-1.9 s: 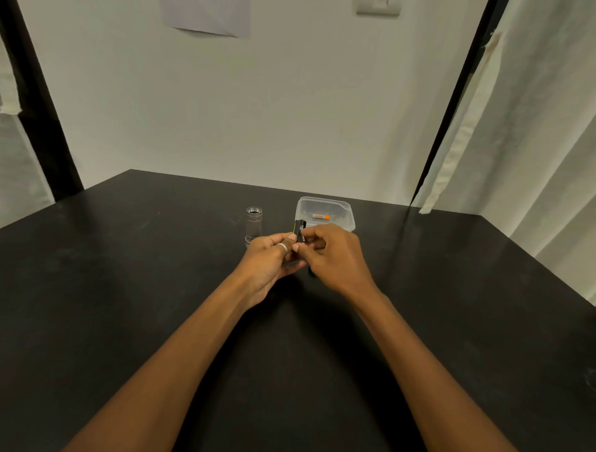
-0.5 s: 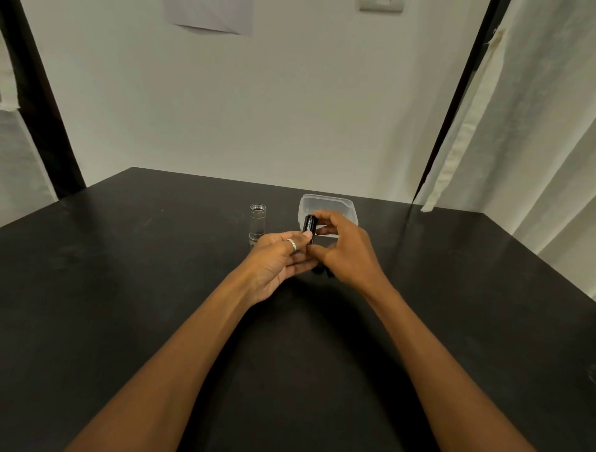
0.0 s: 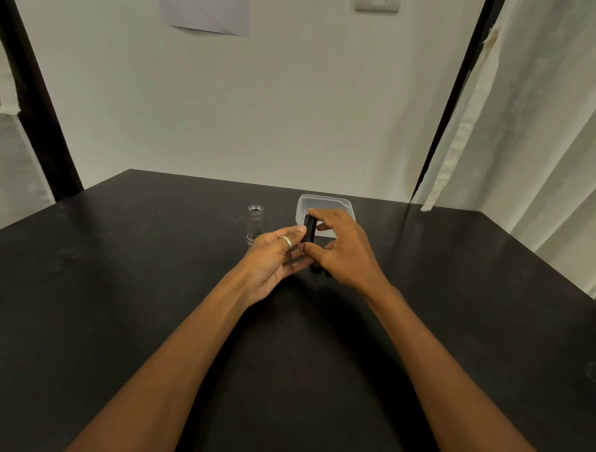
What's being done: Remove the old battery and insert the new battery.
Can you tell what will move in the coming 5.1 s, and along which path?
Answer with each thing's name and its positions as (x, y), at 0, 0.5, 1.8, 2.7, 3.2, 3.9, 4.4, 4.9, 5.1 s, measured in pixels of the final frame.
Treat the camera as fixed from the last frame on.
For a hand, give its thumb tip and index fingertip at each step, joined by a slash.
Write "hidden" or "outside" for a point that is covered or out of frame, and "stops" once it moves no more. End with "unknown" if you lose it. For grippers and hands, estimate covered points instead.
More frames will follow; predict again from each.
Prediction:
black battery holder: (310, 228) (306, 230) (298, 231) (307, 235) (299, 233) (316, 235) stops
orange and black battery: hidden hidden hidden (313, 242) (301, 242) (316, 235) stops
left hand: (304, 229)/(315, 231) (298, 232)/(313, 231) (291, 232)/(300, 228) (303, 236)/(310, 230) (296, 234)/(303, 229) (310, 238)/(319, 230) (308, 238)/(318, 226) (292, 230)/(289, 209) (281, 227)/(244, 196)
right hand: (303, 243)/(310, 208) (300, 247)/(311, 205) (320, 195)/(317, 194) (311, 234)/(313, 229) (295, 249)/(295, 241) (306, 251)/(312, 224) (310, 241)/(312, 220) (314, 241)/(315, 218) (315, 237)/(318, 218)

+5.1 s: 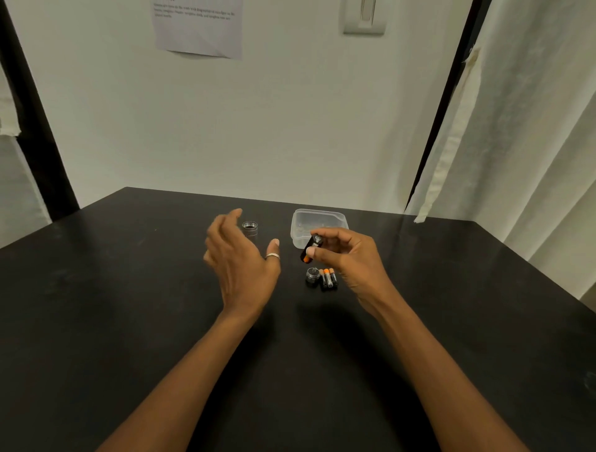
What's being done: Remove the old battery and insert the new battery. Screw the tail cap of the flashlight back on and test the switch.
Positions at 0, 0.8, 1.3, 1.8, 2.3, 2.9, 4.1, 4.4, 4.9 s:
black battery holder: (312, 248) (325, 233) (325, 240) hidden hidden hidden hidden hidden hidden
orange and black battery: (310, 253) (328, 232) (323, 240) hidden hidden hidden hidden hidden hidden
silver flashlight: (250, 232) (280, 242) (289, 247) (290, 244) (297, 243) (276, 226) (284, 238) (286, 242) (288, 245)
silver flashlight tail cap: (313, 275) (313, 275) (313, 275) (313, 275) (313, 275) (314, 275) (326, 232) (321, 238) (322, 243)
left hand: (276, 244)/(238, 214) (283, 250)/(281, 225) (298, 260)/(284, 242) (301, 253)/(289, 236) (293, 246)/(285, 233) (267, 230)/(269, 228) (276, 238)/(273, 227) (278, 240)/(275, 227) (280, 243)/(275, 227)
right hand: (309, 252)/(312, 234) (334, 229)/(333, 225) (331, 236)/(332, 234) (323, 229)/(317, 235) (320, 237)/(321, 234) (304, 277)/(312, 268) (328, 236)/(328, 224) (323, 244)/(323, 227) (322, 248)/(321, 231)

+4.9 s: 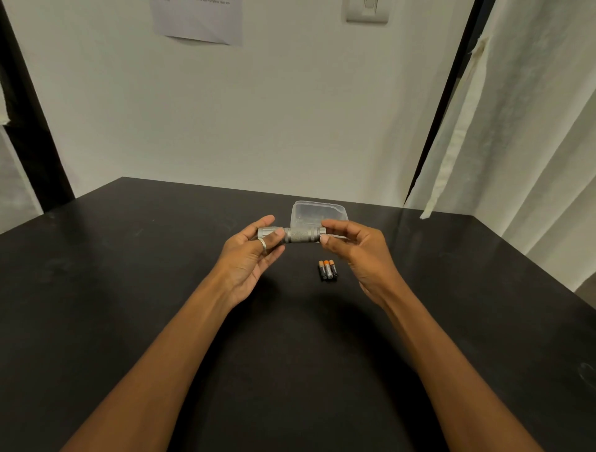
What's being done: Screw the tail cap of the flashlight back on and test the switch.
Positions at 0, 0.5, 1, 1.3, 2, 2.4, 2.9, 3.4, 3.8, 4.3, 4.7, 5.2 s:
right hand: (323, 239)/(322, 222) (327, 230)/(324, 232) (323, 240)/(323, 229) (322, 242)/(323, 230) (322, 241)/(325, 230) (326, 233)/(324, 238) (325, 244)/(326, 235) (326, 238)/(325, 234) (332, 223)/(323, 245) (330, 223)/(321, 252) (327, 235)/(326, 241) (326, 235)/(325, 241)

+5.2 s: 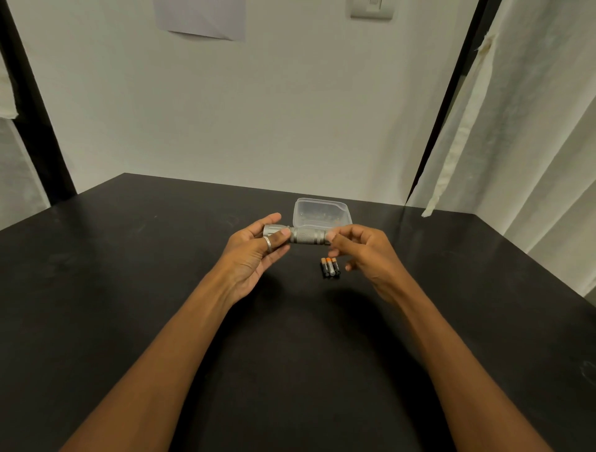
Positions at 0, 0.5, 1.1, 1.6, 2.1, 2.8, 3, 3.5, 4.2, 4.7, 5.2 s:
right hand: (330, 233)/(328, 238) (328, 231)/(326, 241) (330, 225)/(326, 242) (328, 229)/(325, 235) (328, 230)/(324, 236) (329, 226)/(325, 250) (332, 223)/(325, 246) (330, 224)/(325, 248) (336, 219)/(329, 260) (327, 229)/(323, 250) (329, 222)/(317, 237)

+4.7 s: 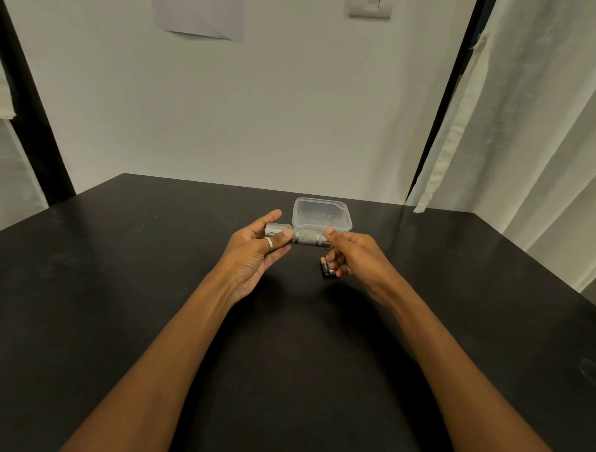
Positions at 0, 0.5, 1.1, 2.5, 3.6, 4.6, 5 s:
silver flashlight: (296, 235) (294, 233) (271, 240) (270, 245) stops
silver flashlight tail cap: (328, 240) (326, 241) (272, 266) (269, 269) stops
left hand: (290, 235)/(283, 213) (286, 229)/(278, 213) (270, 214)/(278, 221) (268, 228)/(280, 239) (270, 226)/(283, 240) (274, 224)/(284, 239) (274, 222)/(285, 242)
right hand: (326, 228)/(321, 249) (327, 221)/(315, 236) (281, 268)/(278, 236) (270, 269)/(263, 246) (267, 272)/(265, 259) (268, 274)/(266, 256) (269, 273)/(272, 263)

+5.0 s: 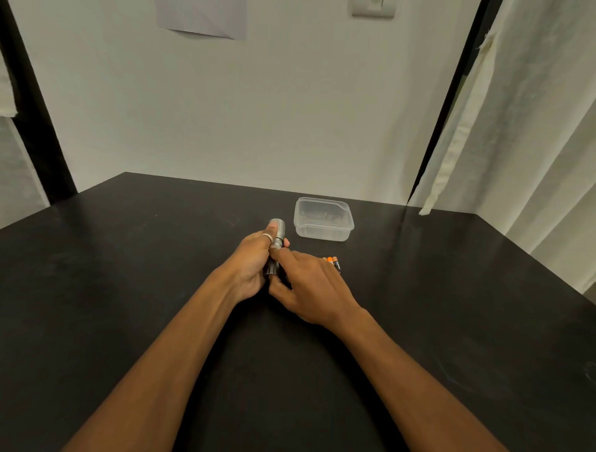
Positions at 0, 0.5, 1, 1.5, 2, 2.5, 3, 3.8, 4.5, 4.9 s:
silver flashlight: (277, 244) (275, 246) (291, 237) (279, 240) (279, 241) (278, 239) (296, 229) (291, 225) (239, 189) (231, 191)
silver flashlight tail cap: (272, 270) (273, 273) (297, 248) (278, 262) (277, 263) (281, 258) (297, 222) (296, 203) (239, 174) (231, 176)
left hand: (277, 222)/(288, 242) (275, 226)/(284, 232) (285, 225)/(297, 236) (281, 226)/(291, 234) (282, 230)/(291, 239) (280, 221)/(283, 221) (276, 216)/(300, 240) (284, 250)/(287, 237) (233, 208)/(231, 198) (225, 207)/(223, 199)
right hand: (272, 273)/(274, 263) (268, 280)/(265, 247) (290, 250)/(288, 227) (279, 267)/(271, 240) (279, 265)/(273, 244) (285, 268)/(276, 236) (297, 236)/(294, 223) (285, 240)/(290, 231) (238, 205)/(241, 200) (232, 206)/(233, 199)

